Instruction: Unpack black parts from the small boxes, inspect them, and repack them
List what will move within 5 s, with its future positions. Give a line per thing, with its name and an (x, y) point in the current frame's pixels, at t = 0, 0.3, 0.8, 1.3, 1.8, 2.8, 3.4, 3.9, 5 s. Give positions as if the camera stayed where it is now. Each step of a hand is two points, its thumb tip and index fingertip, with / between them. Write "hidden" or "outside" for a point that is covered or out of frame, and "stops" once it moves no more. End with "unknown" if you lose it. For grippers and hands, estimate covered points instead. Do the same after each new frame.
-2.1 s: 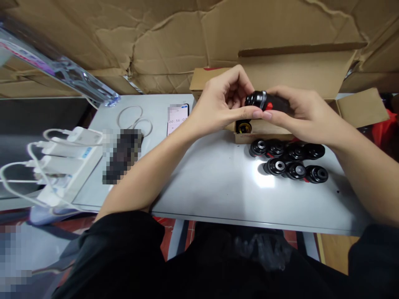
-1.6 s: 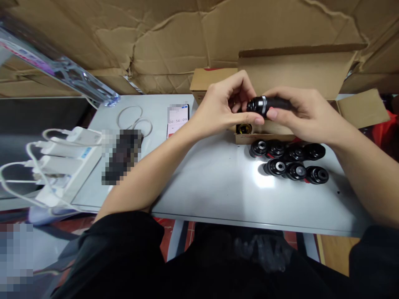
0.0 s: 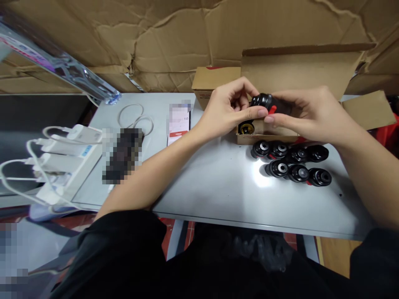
black cylindrical part with red tab: (269, 104) (273, 96) (273, 99) (271, 107) (268, 107) (266, 120) hidden hidden (259, 126)
black cylindrical part with red tab: (261, 149) (261, 149) (261, 149) (261, 149) (261, 149) (261, 149) (261, 149) (257, 144) (271, 100)
left hand: (269, 110)/(253, 102) (269, 96)/(254, 98) (280, 105)/(256, 99) (275, 107)/(258, 104) (275, 108)/(259, 106) (263, 95)/(253, 104) (264, 147)/(268, 136) (255, 151)/(260, 143) (275, 117)/(265, 92)
right hand: (260, 119)/(257, 111) (261, 116)/(261, 97) (267, 116)/(257, 95) (262, 126)/(258, 109) (261, 127)/(260, 112) (261, 134)/(251, 118) (261, 119)/(266, 128) (260, 101)/(278, 120) (262, 115)/(257, 98)

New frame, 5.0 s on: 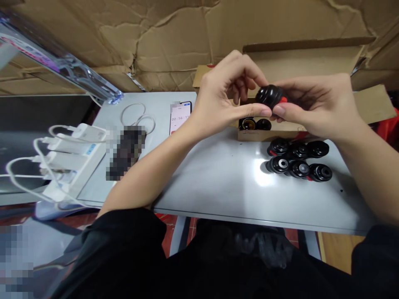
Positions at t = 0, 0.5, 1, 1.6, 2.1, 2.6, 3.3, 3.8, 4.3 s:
black cylindrical part with red tab: (271, 96) (270, 94) (277, 84) (277, 98) (277, 99) (273, 100) (274, 101) (275, 96) (277, 93)
left hand: (275, 112)/(265, 89) (250, 92)/(239, 98) (244, 96)/(240, 103) (243, 92)/(238, 106) stops
right hand: (263, 112)/(258, 95) (267, 109)/(258, 83) (271, 102)/(265, 76) (265, 114)/(263, 88) (264, 119)/(262, 87) (266, 115)/(258, 91) (266, 113)/(256, 92) (264, 112)/(266, 87) (264, 109)/(265, 88)

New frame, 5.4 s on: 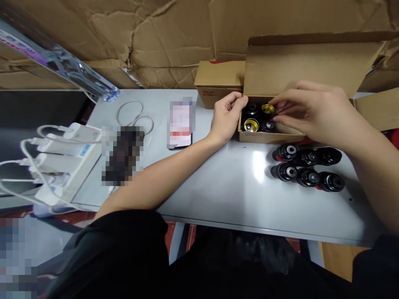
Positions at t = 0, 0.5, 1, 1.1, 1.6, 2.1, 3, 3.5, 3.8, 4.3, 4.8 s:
black cylindrical part with red tab: (285, 172) (285, 172) (275, 164) (273, 162) (285, 97) (294, 94) (319, 92) (312, 99) (308, 103) (309, 103) (304, 106)
left hand: (251, 91)/(242, 106) (250, 90)/(240, 106) (250, 87)/(240, 97) (249, 87)/(237, 87) (279, 113)/(257, 106) (272, 100)/(253, 96) (248, 98)/(245, 100) (248, 98)/(245, 99) (248, 98)/(245, 100) (246, 99)/(245, 100) (247, 99)/(241, 100)
right hand: (275, 121)/(265, 110) (291, 171)/(315, 145) unknown

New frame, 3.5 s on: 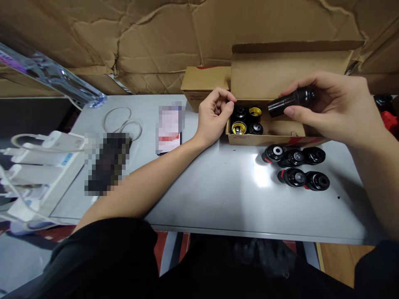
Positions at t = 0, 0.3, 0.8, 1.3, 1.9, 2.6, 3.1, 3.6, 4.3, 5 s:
black cylindrical part with red tab: (293, 100) (291, 104) (291, 105) (287, 108) (284, 108) (274, 115) (269, 116) stops
black cylindrical part with red tab: (273, 154) (273, 154) (273, 154) (273, 154) (273, 154) (273, 154) (273, 154) (262, 161) (291, 112) (300, 99)
right hand: (276, 114)/(279, 97) (273, 116)/(277, 102) (278, 120)/(274, 103) (276, 119)/(274, 106) (273, 120)/(267, 104) (271, 124)/(262, 114) (279, 131)/(278, 129) (276, 159)/(262, 165) (278, 128)/(277, 109) (277, 121)/(289, 90)

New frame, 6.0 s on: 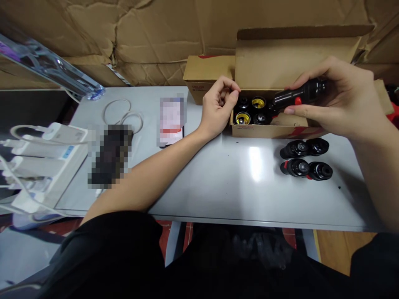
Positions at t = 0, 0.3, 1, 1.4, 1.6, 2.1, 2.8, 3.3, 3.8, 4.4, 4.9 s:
black cylindrical part with red tab: (300, 96) (299, 95) (298, 93) (295, 92) (293, 88) (274, 107) hidden hidden (282, 122) stops
black cylindrical part with red tab: (295, 168) (295, 168) (295, 168) (295, 168) (295, 168) (295, 168) (295, 168) (295, 168) (295, 168) (286, 160) (287, 115)
left hand: (236, 92)/(236, 93) (236, 89)/(233, 93) (278, 112)/(272, 104) (285, 106)/(273, 92) (287, 98)/(271, 86) (283, 105)/(278, 92) (276, 123)/(261, 126) (295, 151)/(289, 138) (282, 122)/(271, 123) (279, 159)/(292, 162) (245, 131)/(265, 99)
right hand: (278, 113)/(292, 87) (277, 111)/(292, 89) (282, 105)/(289, 85) (289, 99)/(286, 87) (284, 102)/(287, 86) (304, 66)/(295, 67) (278, 94)/(279, 102) (283, 89)/(286, 101) (267, 105)/(283, 121) (286, 84)/(311, 105) (305, 128)/(273, 113)

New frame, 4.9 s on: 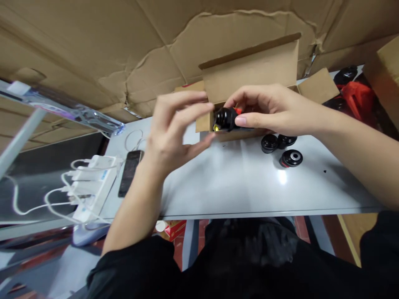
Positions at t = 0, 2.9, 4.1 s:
black cylindrical part with red tab: (229, 119) (255, 90) (251, 91)
left hand: (212, 136)/(210, 111) (137, 168)/(115, 155) (220, 138)/(212, 125)
right hand: (228, 126)/(225, 118) (245, 107)/(246, 84) (251, 111)/(244, 84)

